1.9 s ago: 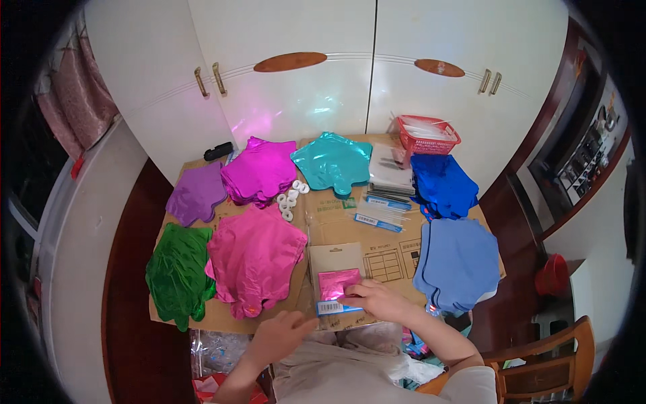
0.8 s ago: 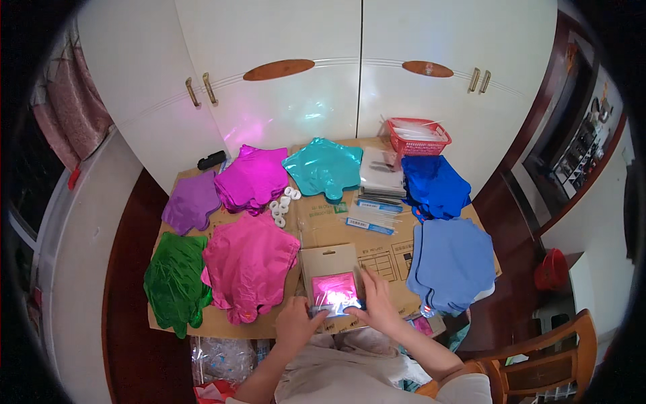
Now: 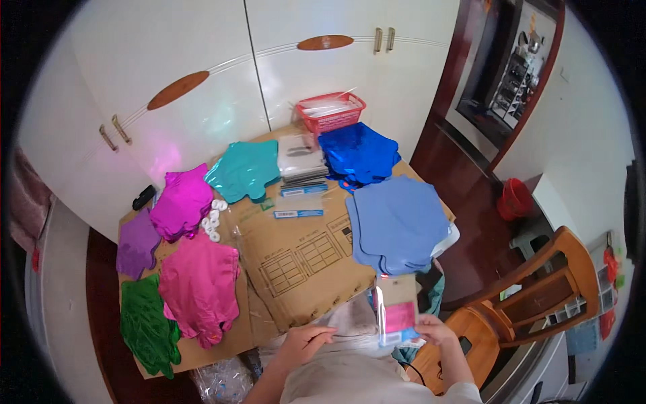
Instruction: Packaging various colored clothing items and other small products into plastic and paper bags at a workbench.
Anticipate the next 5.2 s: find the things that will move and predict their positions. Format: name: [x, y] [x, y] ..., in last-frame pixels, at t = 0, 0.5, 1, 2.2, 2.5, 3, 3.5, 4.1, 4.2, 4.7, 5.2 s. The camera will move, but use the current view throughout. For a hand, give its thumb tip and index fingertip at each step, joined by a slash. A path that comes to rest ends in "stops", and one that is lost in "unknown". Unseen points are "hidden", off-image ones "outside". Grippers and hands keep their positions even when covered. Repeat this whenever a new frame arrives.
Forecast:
clear packet with card and folded pink foil: [397, 308] [396, 291] hidden hidden hidden hidden hidden hidden hidden hidden hidden
pink foil star balloon: [200, 286] [200, 286] [200, 286] [199, 281] [201, 255] [298, 129] [335, 265] [294, 274] stops
light blue foil star balloon: [400, 222] [400, 222] [400, 222] [400, 222] [400, 222] [400, 222] [400, 222] [400, 222] [400, 222] [401, 217] [459, 197]
left hand: [325, 334]/[333, 330] [299, 357]/[301, 352] [203, 381]/[202, 381] [203, 320]/[193, 307] [223, 323]/[192, 296] [221, 329]/[192, 294] [275, 323]/[277, 304] [291, 312]/[287, 288] [290, 312]/[286, 287] [358, 264]/[364, 241] [365, 255]/[374, 245]
right hand: [414, 328]/[408, 325] [383, 325]/[382, 324] [206, 335]/[200, 324] [195, 300]/[194, 298] [211, 236]/[206, 231] [323, 81]/[324, 81] [300, 312]/[293, 309] [354, 260]/[355, 241] [374, 252]/[377, 239] [378, 246]/[385, 246] [497, 176]/[497, 177]

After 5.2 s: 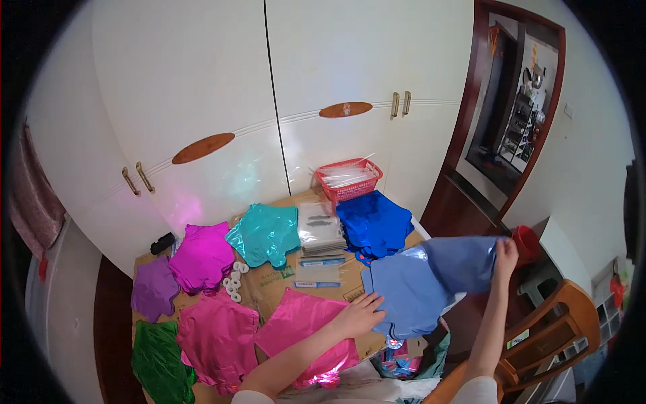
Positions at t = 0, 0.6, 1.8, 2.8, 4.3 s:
light blue foil star balloon: [462, 263] [389, 225] [391, 206] [276, 233] [203, 173]
dark blue foil star balloon: [374, 222] [374, 222] [368, 214] [240, 245] [183, 159]
teal foil star balloon: [264, 233] [264, 233] [264, 233] [264, 233] [189, 209]
left hand: [374, 321]/[382, 312] [359, 302]/[357, 291] [350, 250]/[348, 244] [253, 286]/[249, 284] [235, 273]/[235, 265]
right hand: [498, 240]/[498, 241] [363, 246]/[364, 245] [382, 214]/[387, 218] [260, 267]/[261, 263] [199, 191]/[192, 188]

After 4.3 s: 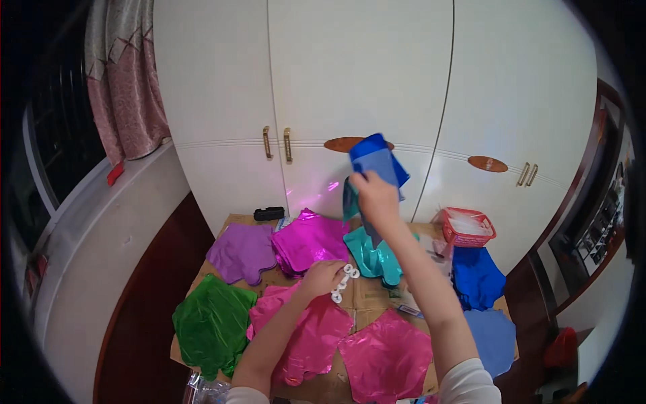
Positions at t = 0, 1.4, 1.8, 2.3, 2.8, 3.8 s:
light blue foil star balloon: [376, 172] [315, 237] [314, 235] [314, 195] [316, 174] [242, 249]
teal foil star balloon: [351, 200] [288, 220] [284, 224] [330, 185] [311, 155] hidden
magenta foil star balloon: [311, 240] hidden [304, 267] [331, 216] hidden hidden
left hand: [343, 274]/[345, 266] [272, 241]/[279, 242] [294, 266]/[292, 259] [296, 268]/[297, 261] [285, 267]/[280, 257] [232, 289]/[224, 274]
right hand: [361, 186]/[356, 180] [303, 271]/[307, 269] [304, 260]/[310, 258] [349, 212]/[351, 217] [291, 207]/[293, 197] [235, 274]/[236, 270]

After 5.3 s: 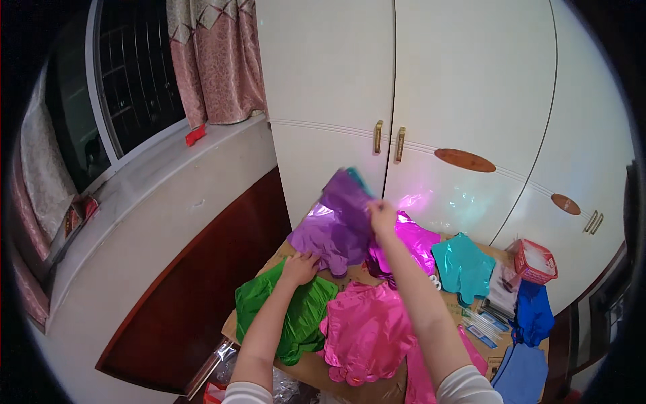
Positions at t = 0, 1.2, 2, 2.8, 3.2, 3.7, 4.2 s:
light blue foil star balloon: [343, 192] hidden [278, 296] [275, 300] [276, 300] [288, 245] [515, 257]
purple foil star balloon: [344, 209] [387, 239] hidden hidden hidden hidden hidden
green foil star balloon: [285, 313] [285, 313] [285, 313] [285, 313] [254, 350] [295, 279] hidden
left hand: [317, 267]/[318, 254] [331, 262]/[322, 243] [246, 347]/[241, 335] [245, 343]/[240, 332] [254, 339]/[254, 332] [274, 330]/[263, 311] [306, 347]/[298, 325]
right hand: [368, 203]/[372, 206] [418, 210]/[420, 202] [267, 339]/[270, 335] [258, 335]/[262, 334] [256, 329]/[262, 324] [308, 269]/[308, 269] [509, 325]/[516, 317]

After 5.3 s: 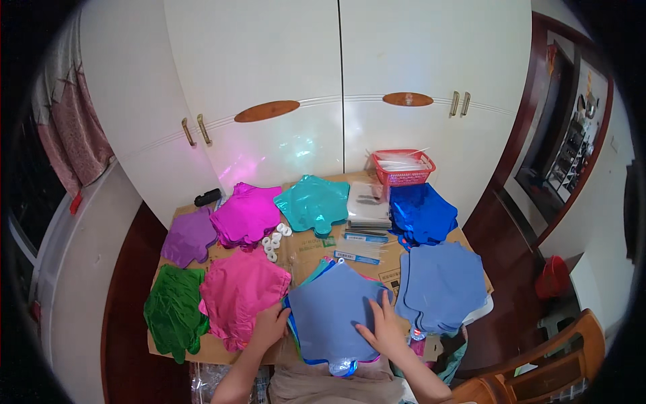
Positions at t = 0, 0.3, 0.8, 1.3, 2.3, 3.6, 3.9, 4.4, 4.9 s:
light blue foil star balloon: [336, 315] [335, 315] [326, 331] [333, 332] [334, 334] [330, 330] [331, 328] stops
left hand: [288, 311]/[287, 311] [283, 335]/[277, 329] [338, 370]/[346, 368] [339, 375]/[343, 370] [318, 360]/[339, 362] [334, 361]/[357, 366] [339, 359]/[358, 366] [332, 354]/[355, 359] [342, 362]/[352, 365]
right hand: [358, 327]/[372, 299] [370, 304]/[375, 286] [356, 310]/[359, 291] [315, 276]/[317, 265] [313, 275]/[326, 277] [313, 273]/[320, 271] [313, 273]/[321, 272] [312, 273]/[318, 272] [317, 272]/[324, 270]

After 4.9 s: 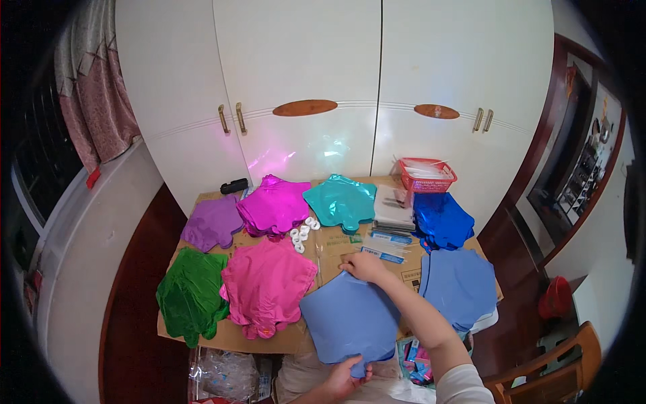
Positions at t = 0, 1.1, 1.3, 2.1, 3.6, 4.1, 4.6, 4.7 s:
light blue foil star balloon: [351, 318] [359, 311] [358, 311] [373, 313] stops
left hand: [357, 357]/[366, 360] [346, 346]/[352, 343] [329, 326]/[325, 320] [349, 319]/[340, 314] [349, 339]/[350, 297] [342, 302]/[347, 278] [347, 348]/[355, 302] [347, 348]/[357, 302]
right hand: [341, 267]/[347, 266] [351, 313]/[350, 296] [350, 314]/[347, 297] [353, 304]/[354, 296] [352, 331]/[355, 311] [352, 334]/[357, 315] [370, 301]/[383, 280] [377, 294]/[390, 274]

